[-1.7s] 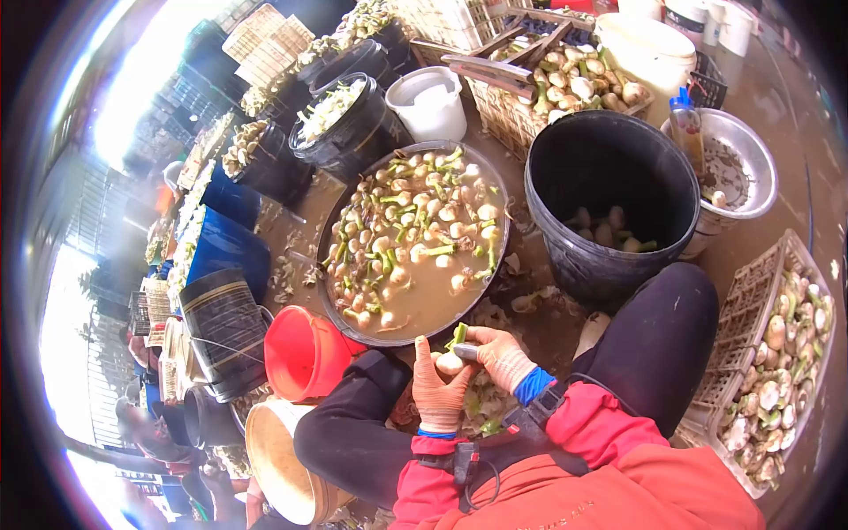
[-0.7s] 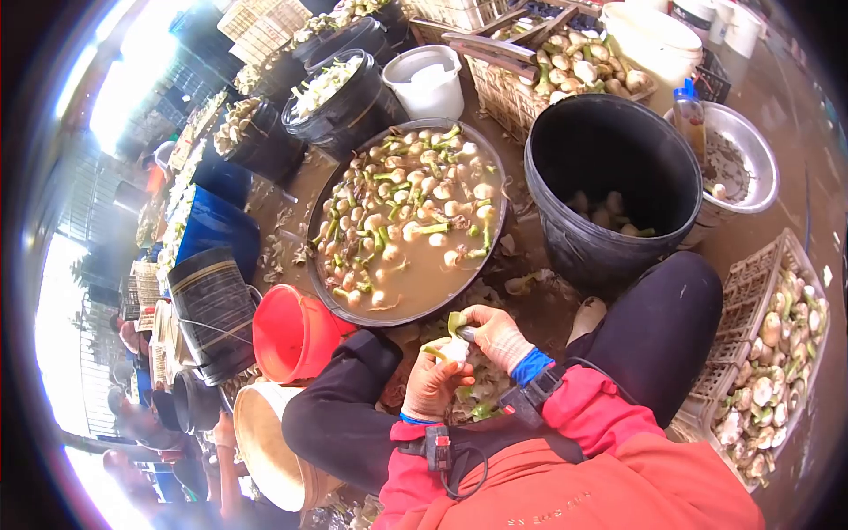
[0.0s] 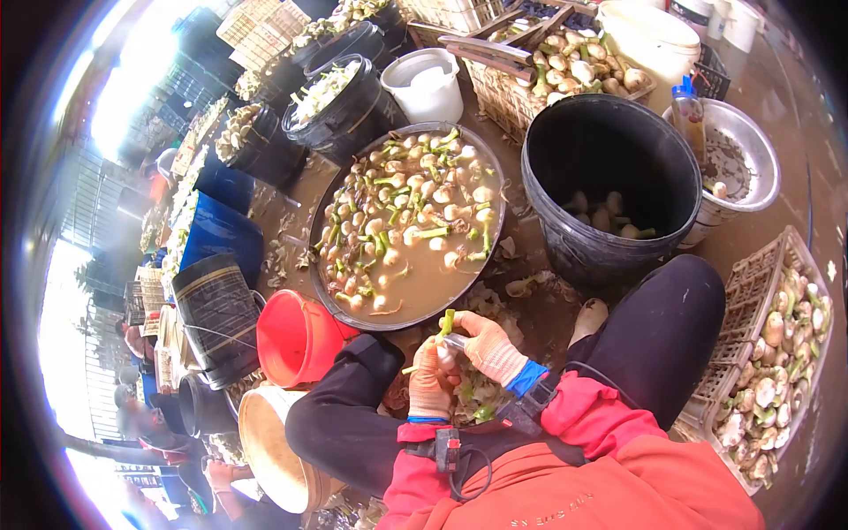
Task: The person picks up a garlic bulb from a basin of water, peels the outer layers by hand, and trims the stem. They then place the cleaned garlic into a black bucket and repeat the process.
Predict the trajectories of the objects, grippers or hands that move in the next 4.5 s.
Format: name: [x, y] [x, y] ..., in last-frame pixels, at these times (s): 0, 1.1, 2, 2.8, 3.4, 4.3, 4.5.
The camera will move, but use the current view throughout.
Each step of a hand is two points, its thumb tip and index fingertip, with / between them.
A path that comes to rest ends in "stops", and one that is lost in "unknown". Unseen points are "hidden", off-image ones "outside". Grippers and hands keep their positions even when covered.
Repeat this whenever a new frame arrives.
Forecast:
small metal knife: [456, 342] hidden [460, 343] [466, 324] [463, 333] [456, 341] [459, 342]
garlic bulb with pale stem: hidden hidden [374, 286] [452, 333] [438, 339] [426, 341] [432, 345]
left hand: [427, 349]/[438, 337] [440, 352]/[431, 336] [376, 276]/[366, 266] [467, 337]/[452, 310] [421, 332]/[430, 319] [447, 345]/[423, 329] [440, 354]/[436, 336]
right hand: [442, 339]/[441, 323] [455, 351]/[443, 331] [468, 351]/[454, 335] [461, 323]/[455, 301] [455, 333]/[445, 314] [449, 337]/[445, 328] [449, 341]/[448, 334]

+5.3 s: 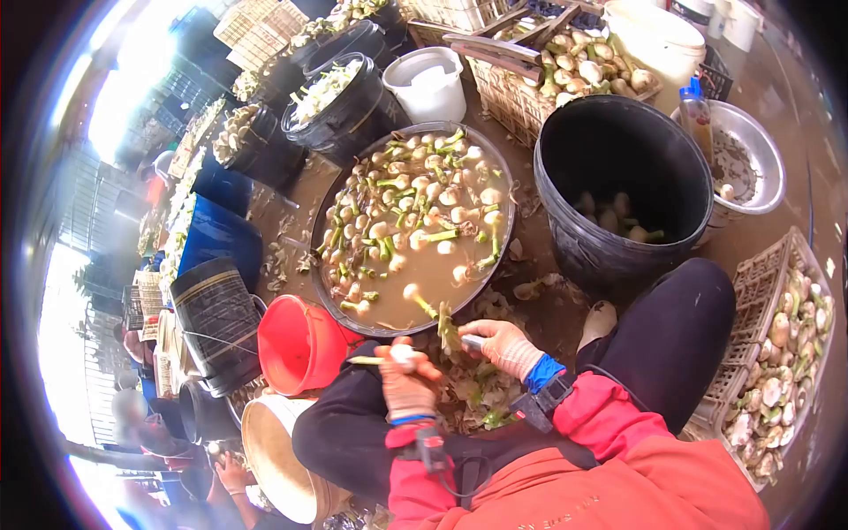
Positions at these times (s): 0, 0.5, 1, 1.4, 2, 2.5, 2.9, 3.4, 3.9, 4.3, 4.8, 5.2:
small metal knife: [472, 342] [468, 362] [480, 319] [480, 332] [476, 334] [475, 338] [483, 329] [495, 309] [477, 344] [466, 365] [464, 344] [477, 327]
garlic bulb with green stem: [411, 291] [402, 279] [463, 310] [473, 346] [471, 343] [447, 353] [464, 355] [425, 363] [319, 335] hidden hidden hidden
garlic bulb with short thick stem: hidden hidden hidden hidden hidden hidden hidden hidden hidden [351, 293] [423, 299] [464, 340]
left hand: [364, 362]/[390, 342] [415, 301]/[424, 281] [471, 334]/[457, 304] [482, 357]/[458, 327] [455, 350]/[453, 328] [419, 344]/[454, 342] [446, 364]/[456, 342] [394, 351]/[431, 338] [301, 345]/[323, 329] [362, 298]/[352, 294] [421, 303]/[423, 287] [473, 349]/[454, 314]
right hand: [467, 346]/[458, 335] [473, 364]/[460, 355] [478, 322]/[473, 294] [469, 329]/[465, 308] [465, 332]/[459, 324] [471, 340]/[458, 323] [473, 327]/[467, 312] [484, 308]/[477, 284] [480, 376]/[462, 365] [462, 364]/[462, 351] [461, 340]/[462, 332] [469, 322]/[467, 308]

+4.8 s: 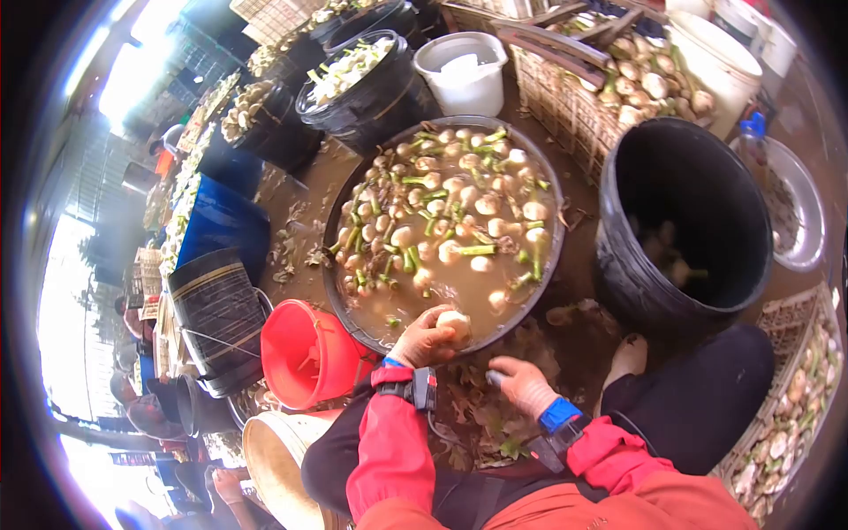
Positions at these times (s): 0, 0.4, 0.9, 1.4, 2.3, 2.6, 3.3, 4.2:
small metal knife: [494, 378] [517, 370] [515, 379] [513, 384] [509, 382] [510, 378] [514, 377] [500, 403]
garlic bulb with short thick stem: [453, 325] [505, 388] [498, 394] [487, 396] [482, 397] [480, 387] [465, 403] [493, 409]
left hand: [451, 330]/[453, 310] [514, 399]/[494, 356] [503, 409]/[489, 371] [465, 401]/[476, 379] [463, 406]/[476, 377] [458, 391]/[474, 381] [431, 397]/[457, 383] [510, 414]/[497, 379]
right hand: [493, 375]/[492, 363] [511, 367]/[508, 347] [504, 383]/[497, 361] [507, 385]/[495, 364] [503, 386]/[493, 363] [502, 381]/[493, 361] [517, 374]/[510, 353] [491, 410]/[480, 386]

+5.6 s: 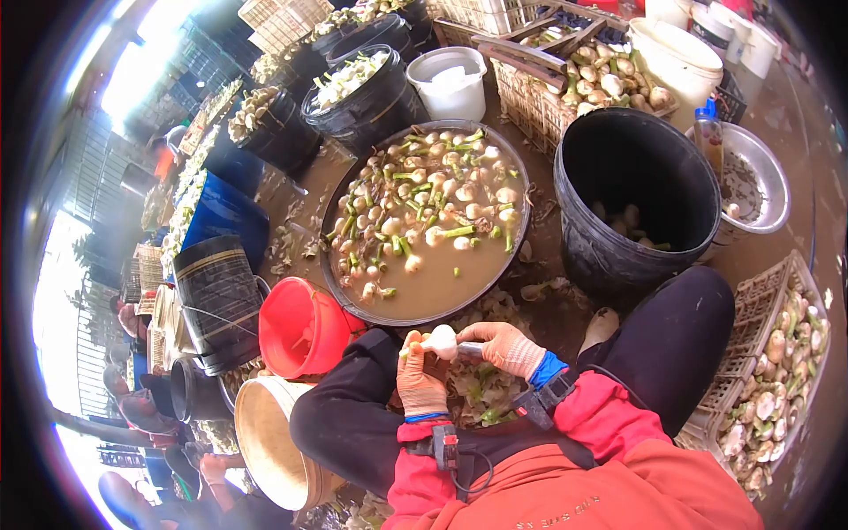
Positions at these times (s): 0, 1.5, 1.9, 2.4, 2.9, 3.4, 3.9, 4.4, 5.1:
small metal knife: [469, 348] [465, 357] [468, 364] [470, 367] [462, 366] [463, 354] [485, 298] [483, 309] [479, 328]
garlic bulb with short thick stem: [441, 341] [273, 377] [260, 442] [269, 440] hidden hidden hidden hidden hidden
garlic bulb with green stem: [413, 262] [413, 262] [413, 262] [413, 262] [413, 262] [413, 264] [449, 283] [478, 333] [460, 337]
left hand: [412, 348]/[415, 337] [248, 411]/[251, 386] [248, 458]/[253, 447] [259, 459]/[261, 454] [229, 378]/[225, 365] [421, 261]/[397, 265] [461, 291]/[445, 268] [487, 338]/[466, 309] [482, 351]/[437, 318]
right hand: [465, 352]/[452, 337] [469, 362]/[460, 354] [476, 370]/[453, 361] [473, 372]/[461, 367] [467, 368]/[464, 365] [475, 362]/[459, 354] [481, 299]/[479, 283] [487, 318]/[481, 298] [471, 326]/[467, 310]

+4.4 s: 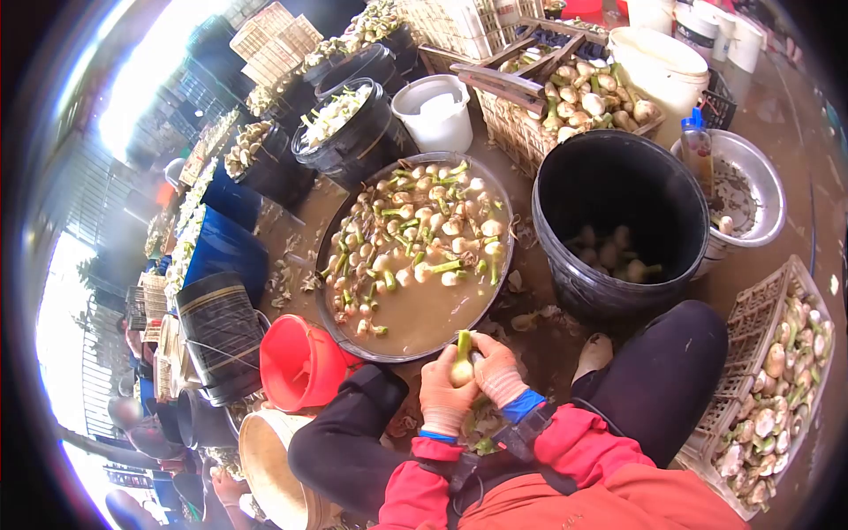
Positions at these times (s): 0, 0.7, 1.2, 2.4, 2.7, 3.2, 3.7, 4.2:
small metal knife: [466, 347] [461, 366] [456, 376] [443, 403] [450, 399] [455, 397] [452, 380] [466, 350]
garlic bulb with green stem: [461, 371] [441, 376] [429, 375] [424, 397] [316, 408] hidden hidden hidden
white garlic bulb with green stem: hidden hidden hidden hidden hidden hidden [375, 324] [456, 360]
left hand: [470, 375]/[449, 348] [463, 390]/[420, 359] [413, 382]/[410, 369] [384, 389]/[417, 379] [289, 421]/[311, 403] [238, 381]/[245, 345] [388, 326]/[386, 321] [461, 364]/[460, 339]
right hand: [471, 356]/[465, 336] [453, 366]/[450, 350] [451, 379]/[442, 362] [431, 411]/[428, 395] [442, 404]/[441, 397] [462, 397]/[452, 393] [454, 381]/[450, 377] [464, 349]/[459, 330]

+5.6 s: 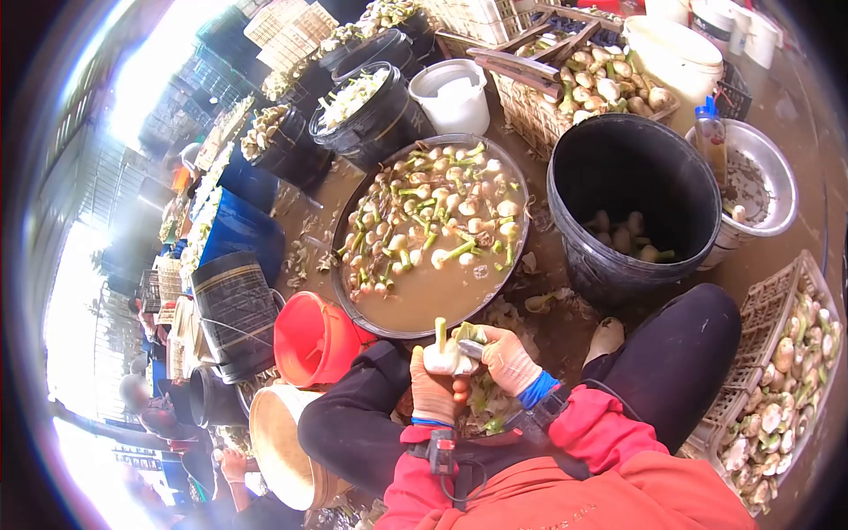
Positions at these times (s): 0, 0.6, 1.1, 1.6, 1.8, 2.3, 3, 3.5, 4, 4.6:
small metal knife: [472, 348] [469, 369] [468, 384] [470, 347] [465, 352] hidden hidden [481, 334] [488, 330] [483, 337]
white garlic bulb with green stem: [441, 358] [426, 353] [424, 334] [447, 348] [452, 350] [398, 330] [660, 182] hidden hidden hidden
garlic bulb with long green stem: [440, 258] [440, 258] [440, 258] [440, 258] [440, 258] [440, 258] [457, 260] [471, 261] [468, 335] [466, 353]
left hand: [418, 347]/[447, 346] [394, 342]/[409, 341] [398, 346]/[406, 340] [446, 356]/[441, 346] [458, 361]/[454, 350] [380, 350]/[385, 341] [470, 217]/[462, 205] [466, 256]/[464, 248] [486, 351]/[466, 317] [484, 361]/[460, 333]
right hand: [465, 347]/[457, 333] [470, 376]/[452, 365] [468, 381]/[462, 369] [470, 350]/[462, 321] [471, 359]/[462, 334] [468, 372]/[457, 366] [483, 363]/[468, 354] [482, 333]/[476, 321] [483, 325]/[480, 304] [473, 335]/[468, 312]

